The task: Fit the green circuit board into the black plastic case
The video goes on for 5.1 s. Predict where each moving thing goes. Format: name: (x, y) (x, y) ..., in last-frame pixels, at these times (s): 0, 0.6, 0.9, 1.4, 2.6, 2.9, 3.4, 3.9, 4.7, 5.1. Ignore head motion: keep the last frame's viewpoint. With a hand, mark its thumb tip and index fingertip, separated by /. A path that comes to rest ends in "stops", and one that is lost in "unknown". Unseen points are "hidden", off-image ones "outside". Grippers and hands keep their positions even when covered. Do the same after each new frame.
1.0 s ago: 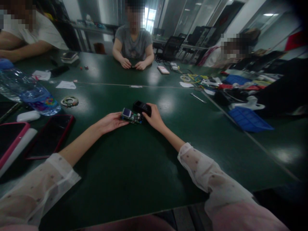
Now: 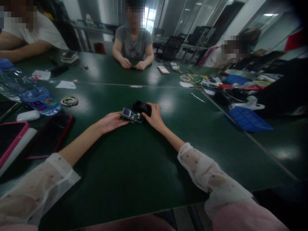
black plastic case: (142, 108) (142, 108) (142, 108) (143, 107) (133, 113) stops
left hand: (123, 115)/(128, 112) (123, 114)/(127, 112) (123, 115)/(127, 112) (122, 114)/(127, 111) (121, 111)/(127, 111) stops
right hand: (144, 113)/(146, 103) (144, 114)/(147, 103) (144, 114)/(146, 104) (144, 112)/(147, 104) (135, 121)/(136, 109) (133, 124)/(134, 112) stops

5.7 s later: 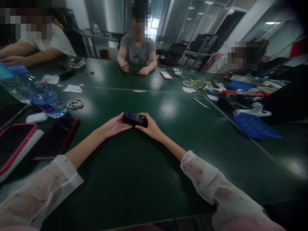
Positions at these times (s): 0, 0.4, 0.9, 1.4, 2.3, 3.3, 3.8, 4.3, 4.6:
black plastic case: (135, 119) (135, 119) (136, 118) (137, 116) (142, 113) (146, 112) stops
right hand: (137, 127)/(139, 116) (137, 127)/(138, 116) (137, 126)/(139, 115) (138, 124)/(141, 113) (142, 119)/(145, 109) (148, 117)/(150, 108) stops

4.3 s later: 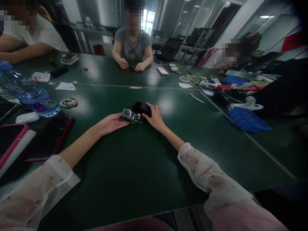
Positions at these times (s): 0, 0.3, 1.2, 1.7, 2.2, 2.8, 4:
black plastic case: (142, 108) (142, 108) (142, 109) (146, 104) (147, 103) (135, 111) (131, 117)
right hand: (144, 115)/(146, 103) (145, 114)/(146, 103) (144, 115)/(145, 104) (147, 111)/(152, 101) (147, 109)/(153, 101) (137, 118)/(140, 106) (134, 125)/(134, 112)

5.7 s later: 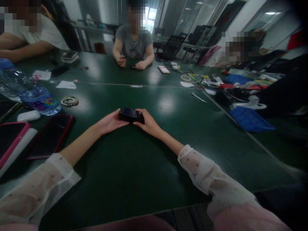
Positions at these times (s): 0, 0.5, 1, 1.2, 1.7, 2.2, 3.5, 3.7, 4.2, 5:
black plastic case: (132, 116) (132, 115) (133, 114) (134, 113) (140, 108) (145, 105) (143, 108) stops
right hand: (135, 123)/(135, 111) (135, 123)/(136, 110) (135, 122)/(137, 109) (135, 121)/(137, 108) (141, 115)/(145, 102) (146, 110)/(151, 100) (144, 111)/(144, 104) (144, 111)/(144, 104) (146, 110)/(147, 102) (145, 113)/(149, 103)

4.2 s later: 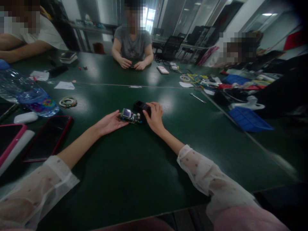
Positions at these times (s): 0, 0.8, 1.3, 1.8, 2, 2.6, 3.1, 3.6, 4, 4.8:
black plastic case: (142, 108) (143, 109) (143, 108) (145, 105) (142, 105) (134, 113) (131, 117) stops
right hand: (145, 111)/(146, 103) (144, 113)/(148, 104) (144, 113)/(148, 105) (146, 110)/(151, 101) (144, 113)/(149, 102) (136, 121)/(138, 109) (134, 124)/(134, 112) stops

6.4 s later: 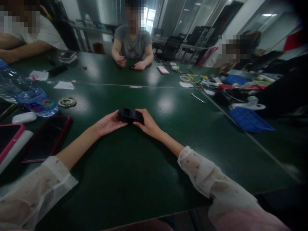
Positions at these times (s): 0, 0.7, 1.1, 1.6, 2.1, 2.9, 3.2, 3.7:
black plastic case: (131, 116) (140, 108) (143, 107) (143, 109) (142, 109) (143, 110) (143, 110) (145, 107)
left hand: (119, 112)/(126, 111) (121, 117)/(127, 113) stops
right hand: (135, 123)/(135, 111) (142, 115)/(145, 103) (145, 112)/(150, 102) (145, 114)/(148, 105) (145, 115)/(148, 105) (145, 115)/(147, 105) (145, 116)/(147, 106) (146, 113)/(150, 104)

